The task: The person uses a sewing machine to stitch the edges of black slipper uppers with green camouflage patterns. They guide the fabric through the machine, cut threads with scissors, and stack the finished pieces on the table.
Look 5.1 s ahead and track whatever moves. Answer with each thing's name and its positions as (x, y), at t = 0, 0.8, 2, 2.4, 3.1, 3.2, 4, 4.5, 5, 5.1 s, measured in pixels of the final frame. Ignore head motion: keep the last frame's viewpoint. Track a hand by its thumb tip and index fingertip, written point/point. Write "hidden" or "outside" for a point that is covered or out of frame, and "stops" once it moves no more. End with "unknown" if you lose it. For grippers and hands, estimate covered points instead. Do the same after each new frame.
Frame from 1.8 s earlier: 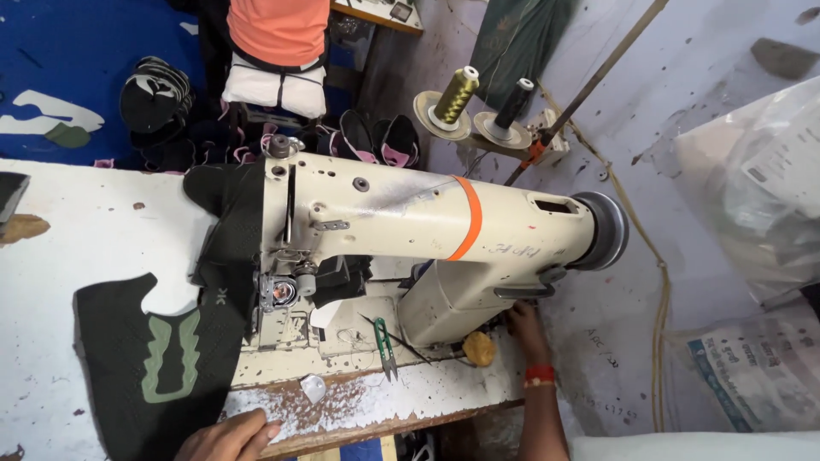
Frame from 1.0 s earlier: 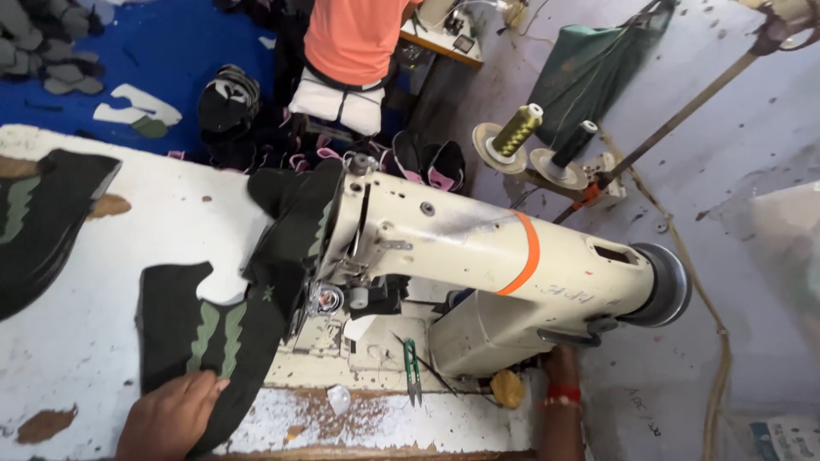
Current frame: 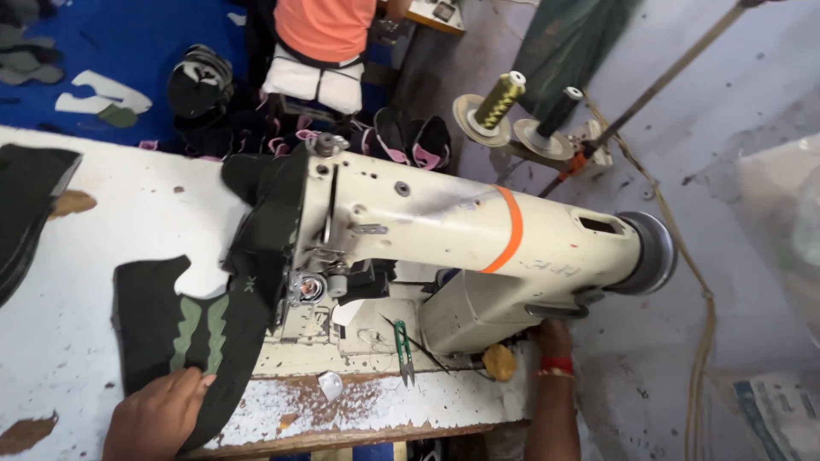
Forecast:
left hand: (212, 381)/(190, 388) (192, 397)/(171, 413) (192, 397)/(169, 412) (189, 399)/(167, 414) (192, 398)/(169, 415) (193, 398)/(170, 414) (191, 386)/(165, 405) (187, 396)/(168, 407) (196, 394)/(178, 401) (195, 396)/(181, 402)
right hand: (538, 310)/(534, 295) (540, 313)/(543, 301) (549, 352)/(553, 347) (554, 350)/(558, 346) (544, 330)/(548, 329) (538, 330)/(542, 328) (537, 337)/(538, 330) (536, 336)/(535, 326) (524, 315)/(525, 302) (524, 311)/(525, 297)

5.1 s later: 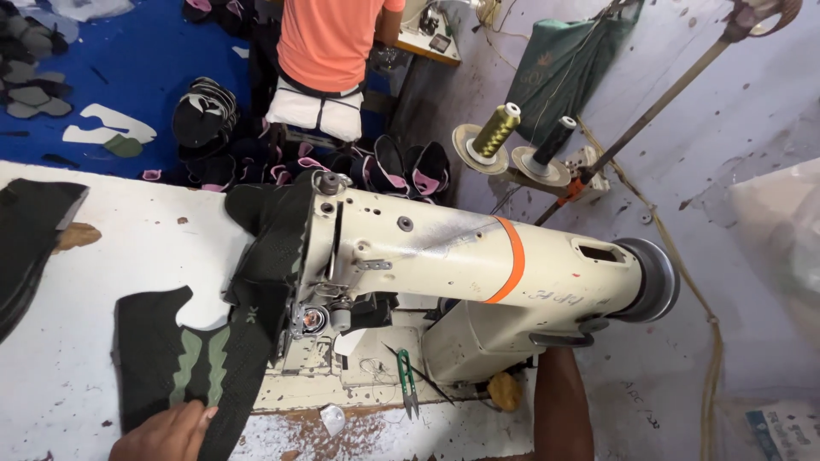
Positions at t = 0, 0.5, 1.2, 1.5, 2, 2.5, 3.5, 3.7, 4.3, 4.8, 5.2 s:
small metal bobbin: hidden hidden hidden hidden hidden hidden (346, 418) (339, 396) (332, 306) stops
left hand: (207, 414)/(193, 421) (207, 420)/(194, 425) (218, 425)/(196, 439) (222, 436)/(200, 441) outside outside (303, 412)/(336, 402) (263, 422)/(292, 436) outside/(329, 438) (318, 393)/(309, 386) (324, 374)/(307, 371)
right hand: (534, 325)/(534, 311) (546, 301)/(548, 285) (540, 350)/(544, 332) (545, 336)/(544, 324) (523, 366)/(519, 345) (505, 406)/(506, 399) (342, 431)/(334, 416) (335, 407)/(328, 396) (331, 331)/(331, 312) (331, 418)/(325, 415) outside

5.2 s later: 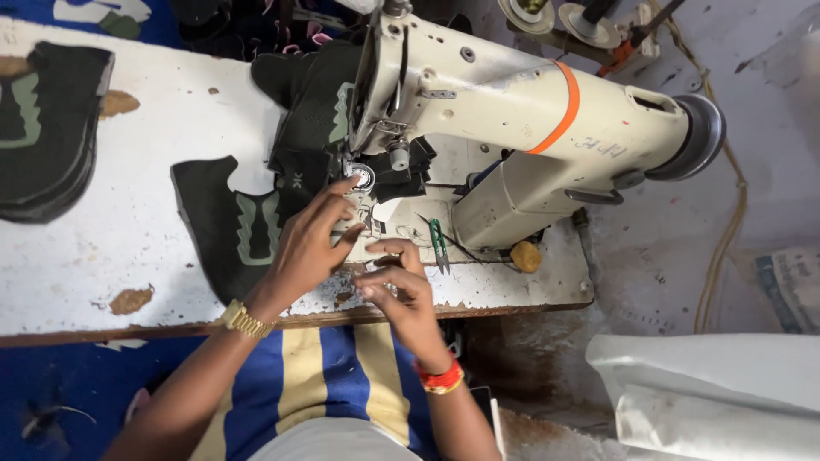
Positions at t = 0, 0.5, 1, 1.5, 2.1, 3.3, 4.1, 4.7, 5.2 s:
black shoe upper with green pattern: (254, 236) (254, 236) (254, 236) (254, 236) (254, 236) (236, 240) (267, 272) (278, 270) (264, 270)
silver bobbin cover cap: (378, 278) (378, 278) (378, 278) (363, 228) (347, 176) stops
left hand: (360, 227)/(344, 225) (366, 197)/(334, 210) (352, 236)/(345, 231) (297, 267)/(281, 240) (298, 266)/(279, 238) (298, 185)/(270, 157) (303, 220)/(299, 172) (316, 211)/(315, 168) (305, 210)/(309, 167)
right hand: (362, 288)/(357, 286) (464, 195)/(457, 193) (332, 349)/(325, 342) (376, 268)/(371, 259) (364, 184)/(362, 167) (352, 269)/(346, 252) (318, 248)/(312, 245) (327, 235)/(319, 235) (311, 238)/(307, 220)

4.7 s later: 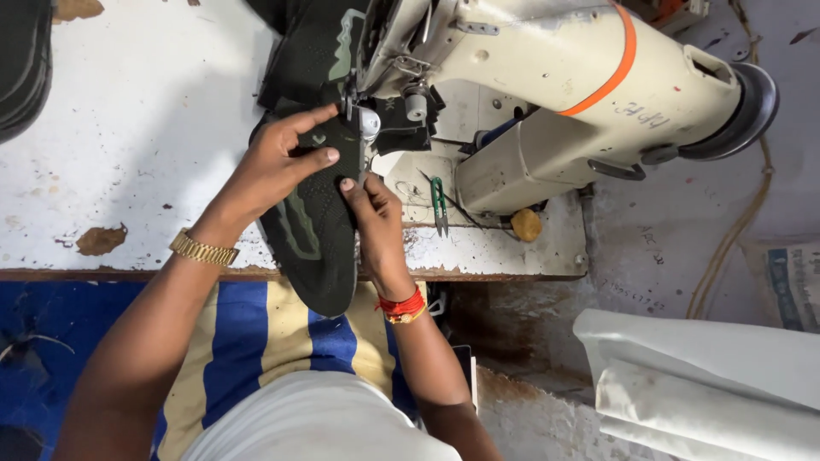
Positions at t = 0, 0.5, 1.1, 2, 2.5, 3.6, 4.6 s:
black shoe upper with green pattern: (305, 218) (293, 214) (274, 188) (275, 94) (260, 72) (237, 166) (242, 78)
left hand: (336, 157)/(338, 109) (325, 155)/(331, 107) (306, 152)/(323, 97) (311, 59)/(319, 8) (269, 22)/(258, 32) (267, 204)/(229, 137) (318, 136)/(282, 45)
right hand: (346, 185)/(337, 184) (330, 186)/(326, 167) (333, 184)/(336, 147) (334, 168)/(324, 180) (333, 143)/(326, 157) (330, 156)/(327, 171) (425, 197)/(444, 173)

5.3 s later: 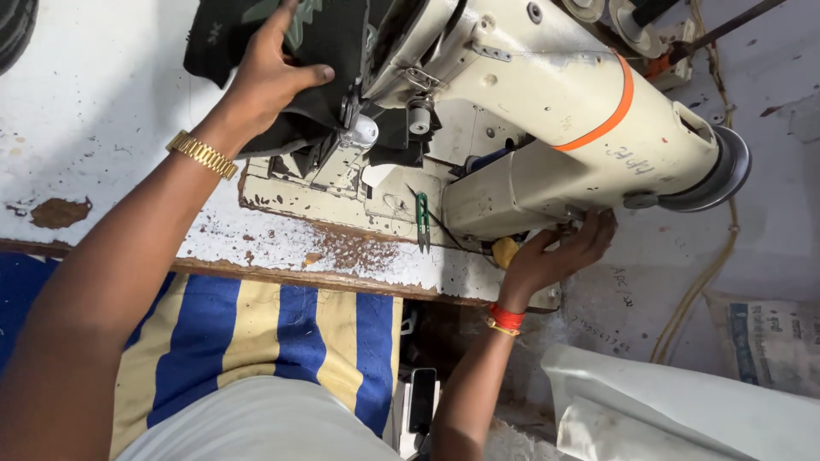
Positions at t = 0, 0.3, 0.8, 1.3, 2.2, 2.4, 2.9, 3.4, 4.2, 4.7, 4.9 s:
black shoe upper with green pattern: (284, 32) (291, 26) (320, 63) (321, 70) stops
black shoe upper with green pattern: (10, 26) (10, 26) (10, 26) outside outside outside (136, 285) (250, 276) (271, 239) (283, 209) (280, 209)
left hand: (329, 76)/outside (331, 77)/outside (357, 101)/(346, 37) (26, 76)/outside outside outside (185, 256)/(102, 207) (293, 222)/(303, 161) (318, 177)/(333, 126) (334, 155)/(344, 120) (333, 155)/(343, 119)
right hand: (559, 232)/(596, 208) (549, 238)/(591, 215) (362, 239)/(374, 202) (322, 264)/(325, 234) (284, 272)/(281, 249) (218, 275)/(211, 242) (238, 228)/(223, 222) (315, 235)/(307, 223) (340, 184)/(342, 207) (412, 135)/(405, 142) (378, 119)/(378, 111)

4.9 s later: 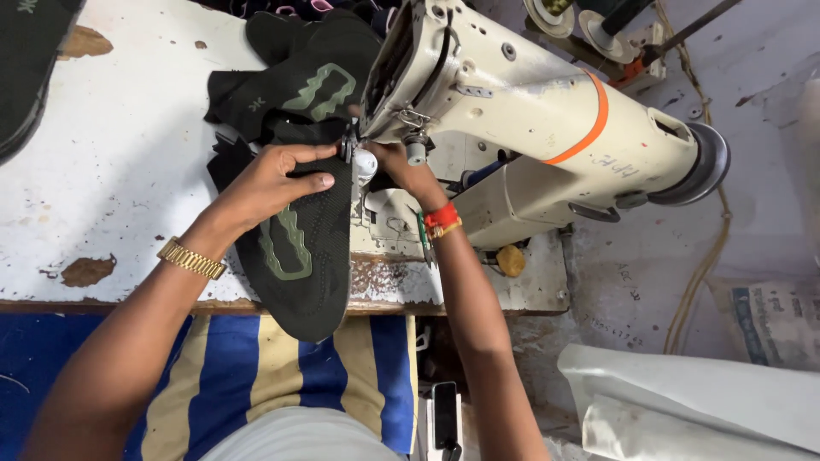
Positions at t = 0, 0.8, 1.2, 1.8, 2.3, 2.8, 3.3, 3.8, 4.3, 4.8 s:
black shoe upper with green pattern: (290, 239) (279, 234) (267, 233) (270, 153) (277, 136) (270, 110) (245, 103) (211, 179) (237, 200) (254, 166)
left hand: (331, 183)/(338, 149) (299, 215)/(321, 153) (288, 206)/(312, 157) (288, 125)/(274, 115) (296, 112)/(315, 72) (288, 84)/(303, 41) (236, 66)/(233, 30) (207, 201)/(213, 148) (259, 228)/(235, 177) (302, 215)/(258, 128)
right hand: (370, 144)/(370, 136) (340, 255)/(331, 251) (323, 276)/(310, 268) (326, 222)/(313, 213) (333, 203)/(321, 204) (321, 200)/(311, 211) (325, 174)/(313, 189) (324, 178)/(323, 203) (321, 193)/(317, 211) (328, 218)/(322, 231)

